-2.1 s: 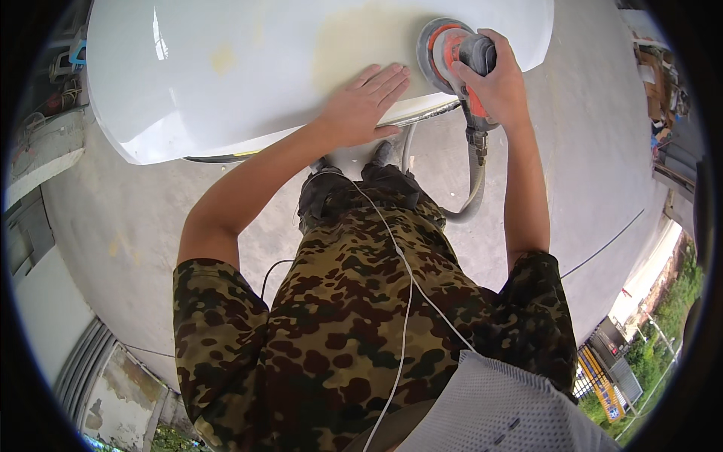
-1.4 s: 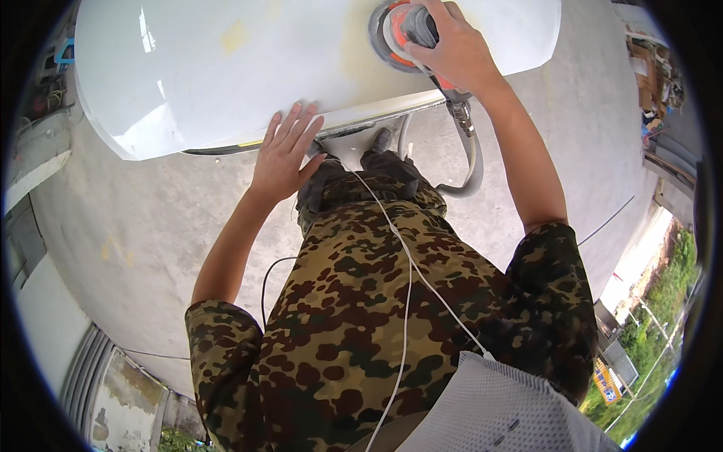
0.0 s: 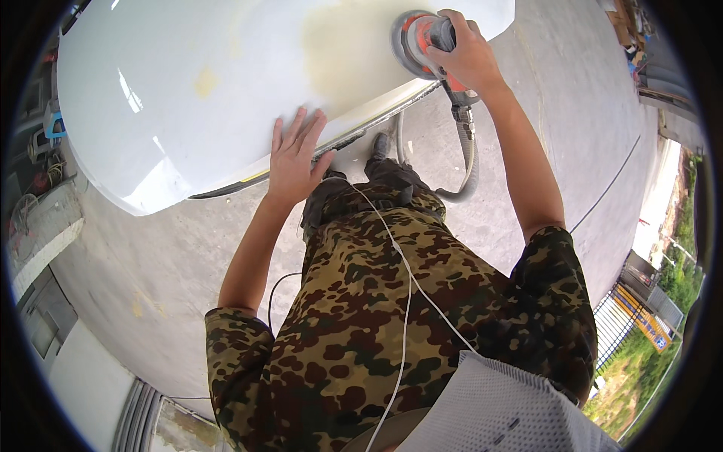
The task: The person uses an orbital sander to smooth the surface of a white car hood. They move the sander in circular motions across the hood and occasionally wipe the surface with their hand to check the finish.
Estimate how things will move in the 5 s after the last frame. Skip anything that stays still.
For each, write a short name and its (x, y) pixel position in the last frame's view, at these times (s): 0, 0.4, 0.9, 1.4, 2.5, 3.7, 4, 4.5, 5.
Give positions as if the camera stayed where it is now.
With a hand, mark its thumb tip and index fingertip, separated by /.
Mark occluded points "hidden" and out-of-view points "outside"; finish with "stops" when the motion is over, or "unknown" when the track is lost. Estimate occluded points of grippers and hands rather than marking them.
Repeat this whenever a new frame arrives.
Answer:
orange and grey orbital sander with hose: (430, 46) (337, 80) (454, 41) (358, 75) (447, 58) (316, 56) (395, 19) (384, 12) (340, 31)
left hand: (330, 152)/(320, 117) (306, 118)/(286, 78) (383, 117)/(391, 78) (294, 154)/(286, 120) (262, 157)/(248, 128) (280, 106)/(261, 75) (344, 116)/(337, 75) (396, 139)/(403, 102) (331, 121)/(332, 96)
right hand: (429, 51)/(441, 13) (335, 102)/(328, 57) (448, 39)/(463, 10) (362, 99)/(357, 52) (442, 64)/(453, 29) (319, 79)/(304, 37) (398, 25)/outside (385, 20)/outside (343, 44)/(331, 3)

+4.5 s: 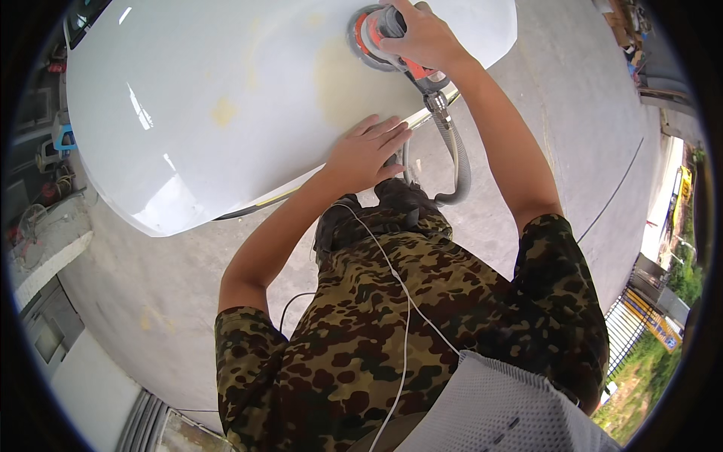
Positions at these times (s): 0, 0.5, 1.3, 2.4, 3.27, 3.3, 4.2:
orange and grey orbital sander with hose: (384, 36) (339, 60) (429, 26) (413, 24) (444, 29) (448, 29) (456, 42)
left hand: (400, 166)/(406, 130) (335, 152)/(335, 127) (401, 122)/(393, 73) (319, 151)/(308, 122) (317, 163)/(307, 134) (318, 163)/(308, 133) (308, 163)/(302, 140)
right hand: (385, 46)/(384, 4) (343, 73)/(329, 31) (427, 30)/outside (418, 28)/outside (439, 34)/outside (444, 33)/outside (457, 45)/(465, 9)

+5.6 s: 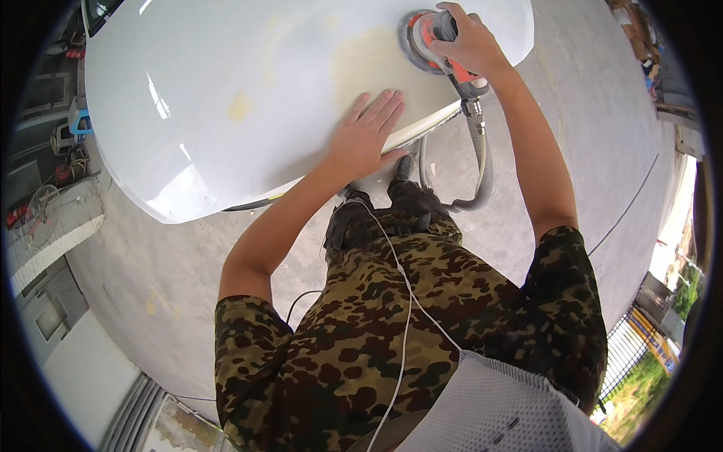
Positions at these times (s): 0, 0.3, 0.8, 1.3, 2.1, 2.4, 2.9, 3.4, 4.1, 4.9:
orange and grey orbital sander with hose: (434, 41) (335, 85) (444, 53) (352, 93) (375, 91) (393, 91) (473, 68) (379, 105) (455, 100) (403, 77)
left hand: (402, 151)/(400, 103) (372, 198)/(381, 165) (317, 174)/(312, 148) (326, 151)/(319, 118) (322, 146)/(317, 112) (347, 119)/(338, 80) (399, 143)/(403, 97) (330, 204)/(333, 179) (307, 193)/(306, 175) (334, 181)/(339, 165)
right hand: (436, 47)/(440, 5) (343, 102)/(323, 59) (446, 59)/(451, 20) (360, 115)/(348, 70) (378, 115)/(371, 69) (397, 113)/(393, 67) (474, 73)/(487, 40) (385, 127)/(376, 82) (455, 108)/(467, 69) (408, 94)/(407, 51)

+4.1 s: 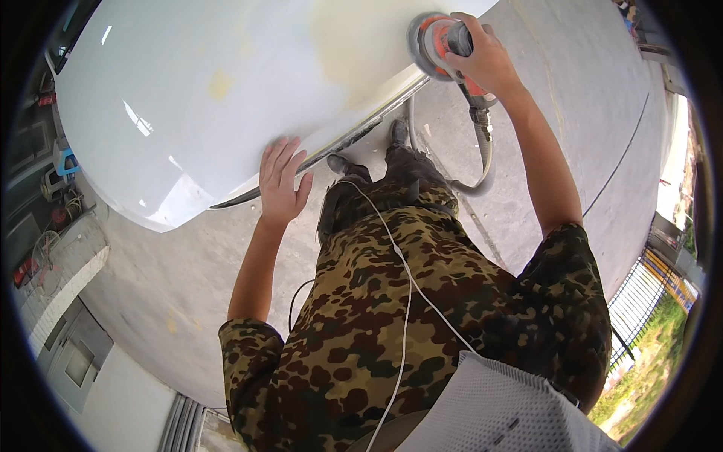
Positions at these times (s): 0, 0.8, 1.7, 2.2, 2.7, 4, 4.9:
orange and grey orbital sander with hose: (447, 47) (388, 32) (341, 50) (397, 4) (320, 32) outside (396, 3)
left hand: (307, 172)/(302, 152) (334, 153)/(337, 135) (348, 140)/(347, 115) (324, 135)/(317, 113) (305, 132)/(293, 108) (402, 118)/(397, 76) (297, 155)/(280, 131)
right hand: (450, 56)/(454, 15) (397, 48)/(388, 5) (346, 70)/(322, 27) (403, 11)/outside (328, 47)/(304, 8) outside (401, 10)/outside

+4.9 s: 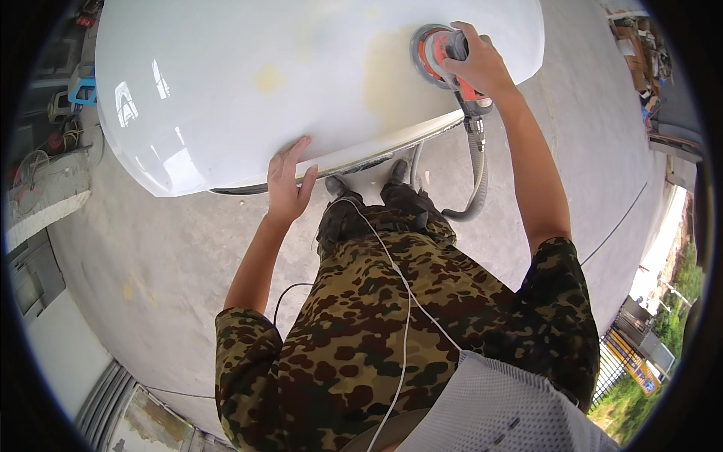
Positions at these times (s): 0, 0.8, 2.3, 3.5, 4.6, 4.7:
orange and grey orbital sander with hose: (445, 55) (491, 86) (518, 93) (534, 114) (529, 103) (525, 101)
left hand: (312, 167)/(305, 140) (378, 147)/(381, 113) (423, 157)/(430, 124) (402, 96)/(378, 60) (418, 117)/(385, 84) (430, 139)/(402, 103)
right hand: (448, 64)/(455, 25) (491, 90)/(504, 58) (516, 94)/(531, 69) (535, 122)/(550, 103) (530, 111)/(543, 85) (525, 107)/(536, 82)

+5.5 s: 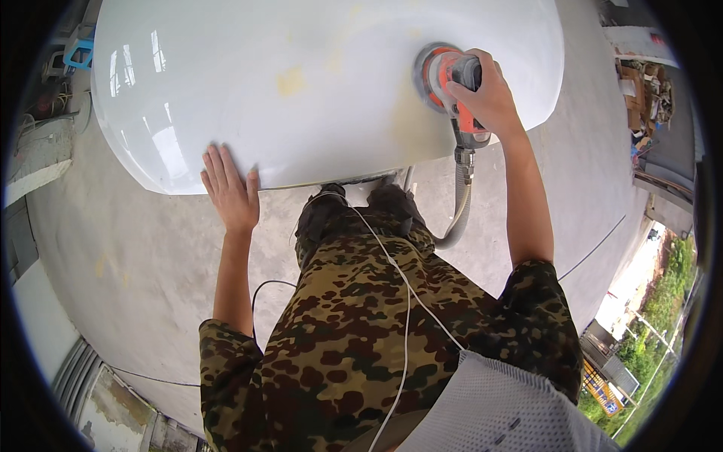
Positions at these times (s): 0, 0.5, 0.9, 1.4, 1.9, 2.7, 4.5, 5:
orange and grey orbital sander with hose: (452, 79) (422, 70) (447, 80) (450, 66) (397, 85) (412, 95) (474, 80) (377, 96)
left hand: (252, 170)/(221, 147) (253, 169)/(229, 145) (253, 167)/(231, 143) (253, 168)/(239, 141) (257, 164)/(251, 134) (319, 148)/(327, 116) (391, 136)/(403, 93) (354, 212)/(381, 189)
right hand: (452, 85)/(469, 54) (429, 81)/(444, 44) (448, 91)/(466, 57) (448, 69)/(466, 36) (401, 104)/(411, 61) (416, 113)/(428, 72) (470, 81)/(488, 57) (380, 117)/(387, 76)

